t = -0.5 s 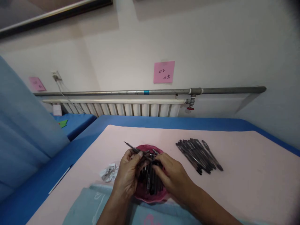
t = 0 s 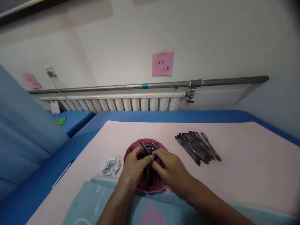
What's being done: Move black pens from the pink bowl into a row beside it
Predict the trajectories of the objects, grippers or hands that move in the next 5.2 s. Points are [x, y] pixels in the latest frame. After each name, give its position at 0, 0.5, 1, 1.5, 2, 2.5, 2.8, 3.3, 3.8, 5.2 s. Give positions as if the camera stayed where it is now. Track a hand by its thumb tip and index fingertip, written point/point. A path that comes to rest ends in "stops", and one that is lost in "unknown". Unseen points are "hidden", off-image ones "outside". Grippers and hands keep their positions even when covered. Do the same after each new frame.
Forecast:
black pen: [149, 152] [154, 148] [152, 149] [149, 156] [146, 159] [146, 160] [145, 160] [146, 158] [155, 146] [154, 147]
small black pen cap: hidden hidden hidden [128, 146] [132, 147] [132, 147] [135, 145] [141, 149] [132, 146] hidden
left hand: [153, 155]/[152, 150] [138, 164]/[143, 165] [140, 171]/[142, 172] [129, 144]/[128, 141] [132, 145]/[132, 142] [134, 147]/[136, 144] [136, 146]/[135, 141] [144, 149]/[144, 148] [135, 147]/[136, 146] [135, 152]/[136, 153]
right hand: [154, 159]/[151, 160] [156, 156]/[153, 152] [155, 156]/[151, 152] [155, 163]/[147, 160] [155, 166]/[147, 165] [155, 168]/[151, 170] [150, 168]/[145, 168] [150, 167]/[146, 167] [157, 153]/[152, 149] [157, 154]/[153, 151]

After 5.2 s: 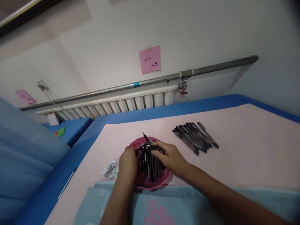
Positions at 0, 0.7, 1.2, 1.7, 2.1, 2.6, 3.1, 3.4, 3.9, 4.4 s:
black pen: [150, 144] [149, 145] [149, 146] [148, 149] [146, 151] [146, 153] [144, 154] stops
left hand: [134, 152]/[135, 152] [135, 153]/[139, 154] [137, 155]/[138, 155] [132, 145]/[133, 144] [132, 145]/[134, 142] [134, 147]/[135, 142] [134, 146]/[132, 140] [134, 142]/[134, 146] stops
right hand: [153, 151]/[150, 149] [153, 152]/[149, 150] [153, 152]/[149, 150] [153, 153]/[147, 150] [152, 154]/[148, 152] [151, 157]/[148, 155] [150, 158]/[144, 160] stops

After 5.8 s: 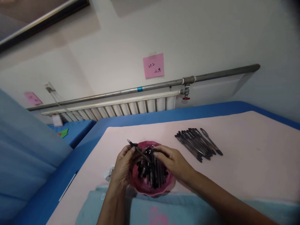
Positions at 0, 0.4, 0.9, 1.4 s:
black pen: [140, 152] [132, 157] [133, 159] [145, 151]
left hand: [137, 146]/[137, 146] [135, 146]/[136, 146] [138, 148]/[137, 149] [148, 157]/[150, 158]
right hand: [155, 153]/[149, 150] [158, 161]/[150, 160] [153, 175]/[147, 176] [162, 143]/[159, 144]

